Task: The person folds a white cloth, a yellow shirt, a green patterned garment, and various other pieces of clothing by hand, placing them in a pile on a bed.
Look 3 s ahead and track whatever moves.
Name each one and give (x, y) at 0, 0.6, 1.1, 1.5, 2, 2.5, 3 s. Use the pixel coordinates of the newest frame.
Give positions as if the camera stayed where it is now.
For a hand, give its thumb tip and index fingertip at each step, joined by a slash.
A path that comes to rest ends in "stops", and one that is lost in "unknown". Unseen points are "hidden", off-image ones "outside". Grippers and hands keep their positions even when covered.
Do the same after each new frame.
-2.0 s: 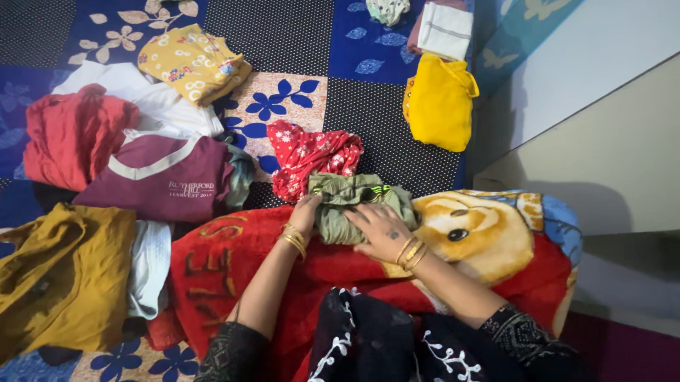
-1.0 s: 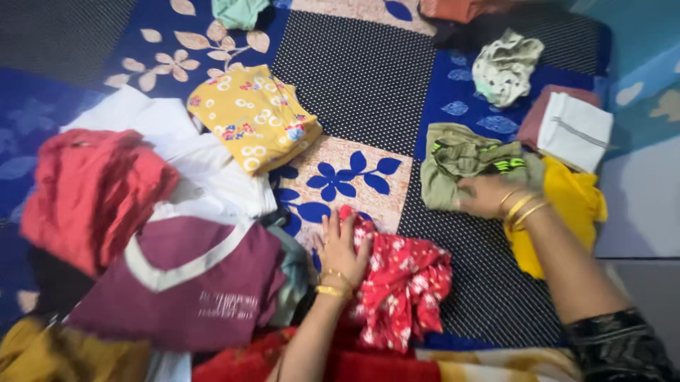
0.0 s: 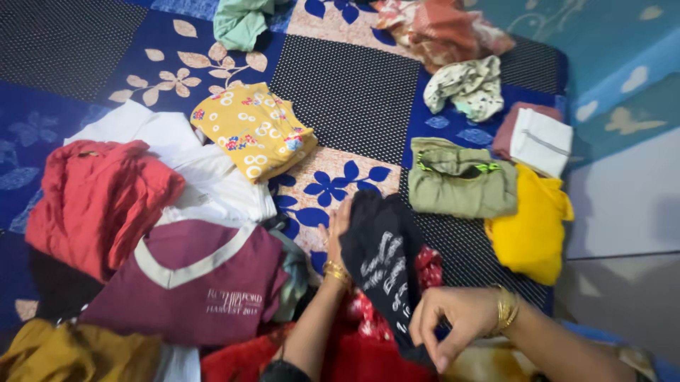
black garment with white print: (385, 265) (514, 342) outside outside outside outside outside
left hand: (373, 231)/(347, 201) (404, 311)/(408, 291) outside outside outside outside outside/(460, 357)
right hand: (451, 371)/(446, 358) (635, 299)/(631, 293) outside outside outside outside/(605, 380) outside

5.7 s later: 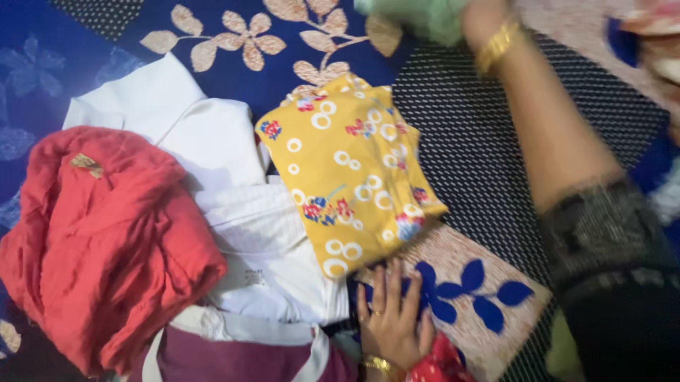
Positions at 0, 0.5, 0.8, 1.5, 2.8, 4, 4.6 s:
plain black garment: hidden (504, 271) outside outside outside outside outside
left hand: (430, 315)/(417, 274) (434, 295)/(436, 261) (444, 333)/(449, 303) outside outside outside outside

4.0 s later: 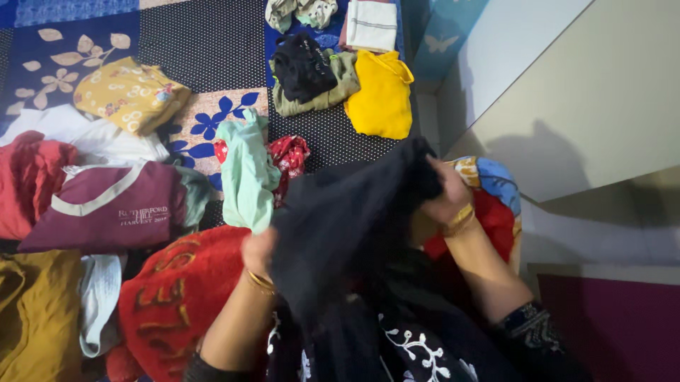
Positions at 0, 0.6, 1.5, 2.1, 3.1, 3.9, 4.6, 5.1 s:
plain black garment: (345, 223) (360, 185) (367, 183) (374, 189) (388, 183) (390, 172) (384, 186) (370, 165)
left hand: (291, 207)/(326, 212) (296, 235)/(293, 232) (353, 230)/(339, 203) (316, 234)/(324, 222) (338, 245)/(335, 243) (329, 226)/(335, 217) (353, 253)/(358, 244) (269, 185)/(268, 185)
right hand: (433, 158)/(417, 155) (430, 187)/(442, 185) (413, 135)/(412, 132) (413, 171)/(412, 165) (466, 138)/(471, 133) (487, 131)/(481, 116) (470, 149)/(470, 139) (454, 151)/(455, 138)

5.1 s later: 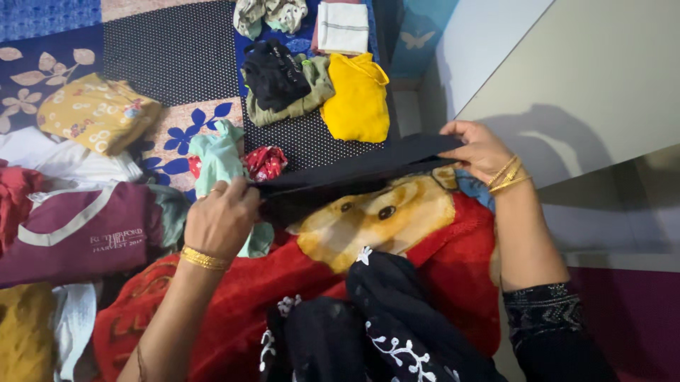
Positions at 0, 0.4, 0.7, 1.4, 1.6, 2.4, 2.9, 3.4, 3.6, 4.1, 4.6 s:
plain black garment: (356, 173) (340, 172) (332, 177) (337, 186) (337, 185) (330, 187) (325, 181) (327, 176) (320, 188) (329, 188) (358, 147)
left hand: (252, 203)/(251, 203) (244, 193)/(239, 192) (242, 197)/(228, 197) (263, 218)/(235, 232) (263, 221)/(236, 234) (244, 221)/(225, 229) (231, 189)/(226, 180) (303, 189)/(310, 184) (279, 184)/(285, 177) (304, 201)/(311, 195) (292, 215)/(264, 192)
right hand: (441, 152)/(442, 138) (431, 124)/(433, 113) (426, 127)/(421, 114) (428, 132)/(431, 126) (436, 132)/(439, 125) (420, 134)/(415, 130) (399, 108)/(397, 110) (308, 205)/(306, 198) (321, 207)/(315, 214) (373, 180)/(336, 182) (365, 135)/(361, 130)

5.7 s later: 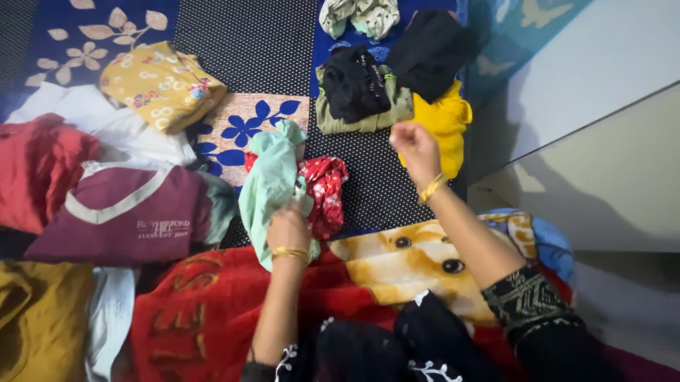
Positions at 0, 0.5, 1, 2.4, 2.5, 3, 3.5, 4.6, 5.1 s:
mint green baby shirt: (272, 189) hidden hidden outside hidden outside hidden hidden outside
left hand: (308, 230)/(302, 204) (338, 238)/(332, 229) (309, 255)/(304, 240) (392, 288)/(389, 265) (354, 255)/(350, 242) (364, 250)/(345, 246) (340, 219)/(346, 215) (415, 307)/(405, 303) (446, 317)/(428, 312)
right hand: (393, 140)/(397, 131) (369, 236)/(368, 198) (358, 271)/(350, 237) (430, 199)/(418, 192) (396, 239)/(386, 230) (489, 247)/(494, 237) (450, 310)/(459, 297) (367, 248)/(355, 238) (410, 206)/(393, 192)

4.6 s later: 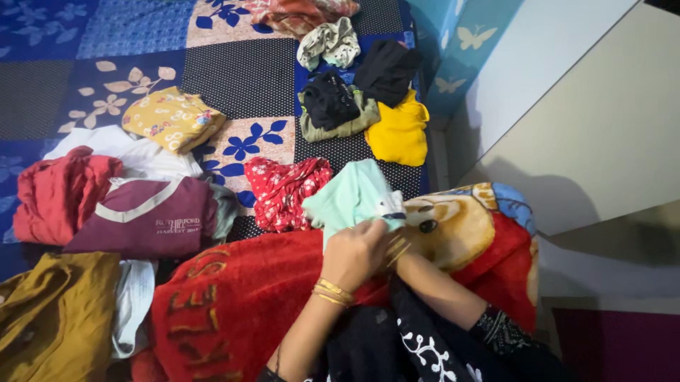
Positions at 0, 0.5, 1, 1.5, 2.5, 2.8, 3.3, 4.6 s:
mint green baby shirt: (356, 202) (384, 201) (349, 214) (340, 202) (392, 230) (355, 215) (353, 188) (367, 167)
left hand: (383, 237)/(375, 234) (411, 245)/(396, 244) (323, 198)/(321, 204) (321, 202)/(330, 188) (386, 268)/(402, 257) (323, 222)/(340, 196) (250, 196)/(247, 176) (291, 197)/(284, 187)
right hand: (352, 220)/(343, 214) (378, 169)/(365, 161) (372, 195)/(357, 186) (359, 204)/(357, 205) (378, 185)/(356, 184) (377, 203)/(351, 203) (491, 120)/(478, 95) (444, 128)/(447, 122)

